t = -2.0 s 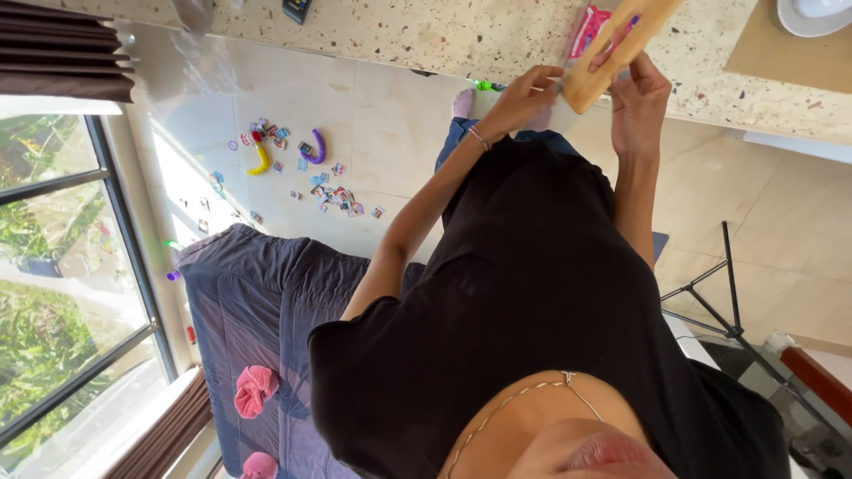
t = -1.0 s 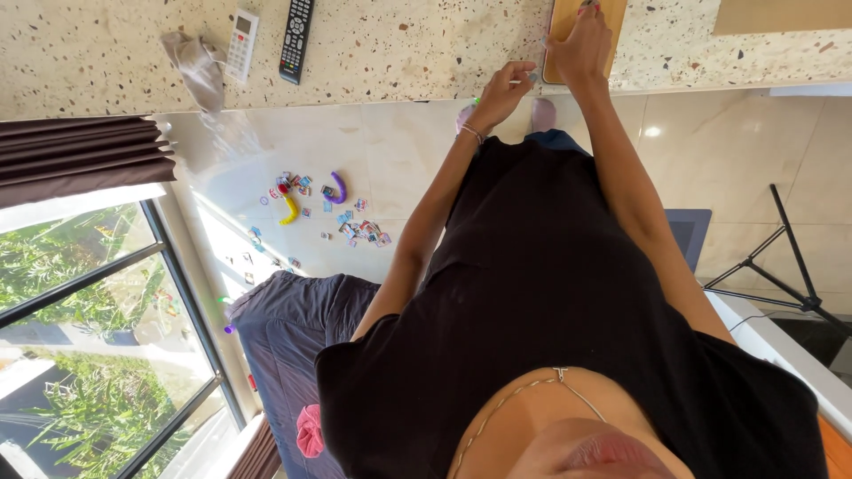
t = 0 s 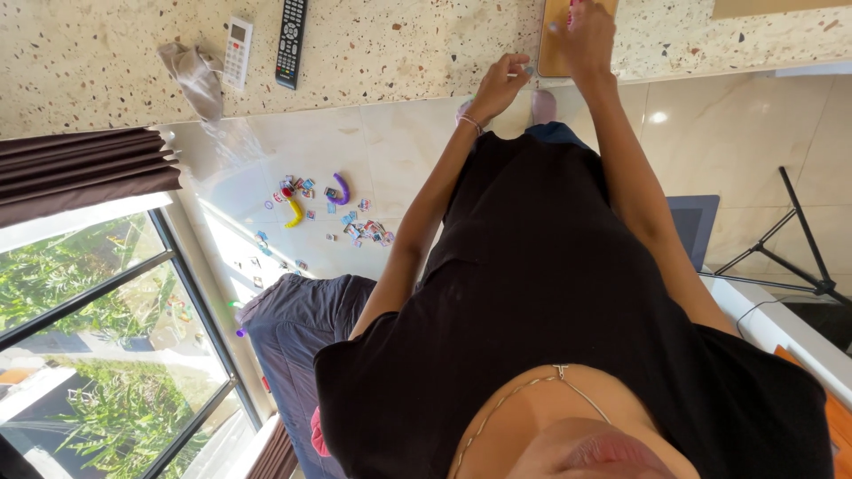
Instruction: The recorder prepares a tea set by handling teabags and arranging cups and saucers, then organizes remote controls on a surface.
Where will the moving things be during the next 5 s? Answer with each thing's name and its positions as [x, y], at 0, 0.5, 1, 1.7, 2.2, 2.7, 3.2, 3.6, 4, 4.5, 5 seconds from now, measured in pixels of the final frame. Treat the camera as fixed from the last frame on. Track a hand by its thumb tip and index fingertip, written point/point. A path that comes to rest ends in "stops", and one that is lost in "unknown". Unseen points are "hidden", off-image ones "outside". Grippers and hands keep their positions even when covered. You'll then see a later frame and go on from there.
wooden tissue box lid: [575, 24] [583, 25] [598, 23] [638, 17] [642, 16] [632, 10] [578, 23] stops
clear tissue box with pink tissue pack: hidden [580, 32] [593, 31] [630, 27] [636, 26] [626, 20] [560, 38] stops
black remote control: [290, 39] [290, 39] [290, 39] [290, 39] [290, 39] [290, 39] [290, 39] [290, 39] [290, 39] [263, 96] [286, 121]
left hand: [530, 73]/[528, 59] [554, 53]/[545, 27] [561, 53]/[560, 28] [600, 57]/outside [612, 42]/outside [605, 36]/outside [481, 68]/[478, 67] [287, 157]/[280, 148] [262, 123]/[225, 117] [279, 128]/[266, 123] [308, 168]/[298, 155]
right hand: [557, 27]/[578, 11] [590, 52]/[615, 22] [614, 48]/[624, 24] [669, 37]/[669, 17] [671, 16]/[678, 10] [664, 11]/[672, 7] [652, 13]/[659, 17] [501, 92]/[511, 99] [398, 119]/[407, 123] [347, 147]/[353, 151] [288, 144]/[287, 126]

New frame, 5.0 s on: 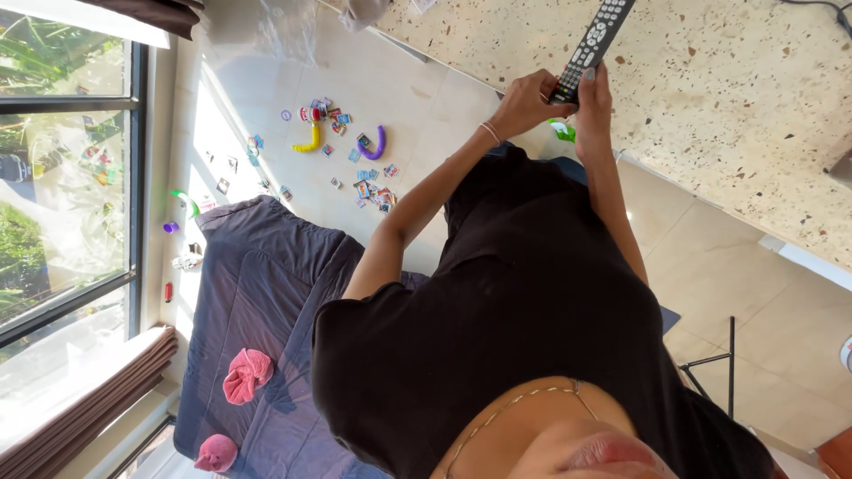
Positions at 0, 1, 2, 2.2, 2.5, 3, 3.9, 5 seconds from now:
black remote control: [594, 45] [726, 129] [747, 207] [754, 221] [769, 193] [741, 147] [733, 142] [740, 159]
white remote control: [422, 4] hidden [583, 107] [601, 120] [605, 136] [590, 150] [572, 152] [630, 137]
left hand: [571, 110]/[554, 90] outside [605, 149]/[600, 112] [625, 166]/[623, 121] [636, 187]/[630, 140] [641, 200]/[624, 158] [626, 202]/[608, 162] [668, 181]/[658, 141]
right hand: [586, 73]/[586, 52] [728, 147]/[730, 125] [757, 232]/[755, 209] [774, 247]/[773, 222] [750, 203]/[794, 202] [724, 165]/[777, 160] [709, 164]/[762, 158] [724, 163]/[786, 162]

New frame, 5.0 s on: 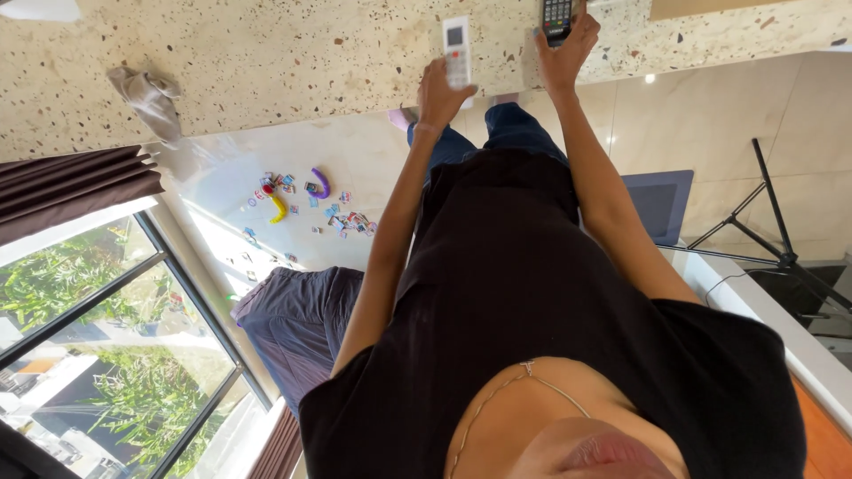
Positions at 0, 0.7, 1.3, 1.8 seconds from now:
black remote control: [558, 13] outside outside outside
white remote control: [458, 57] outside outside outside
left hand: [476, 87]/[447, 60] [525, 2]/outside [513, 25]/outside [520, 23]/outside
right hand: [536, 31]/outside [547, 68]/[568, 14] [553, 31]/outside [550, 28]/outside

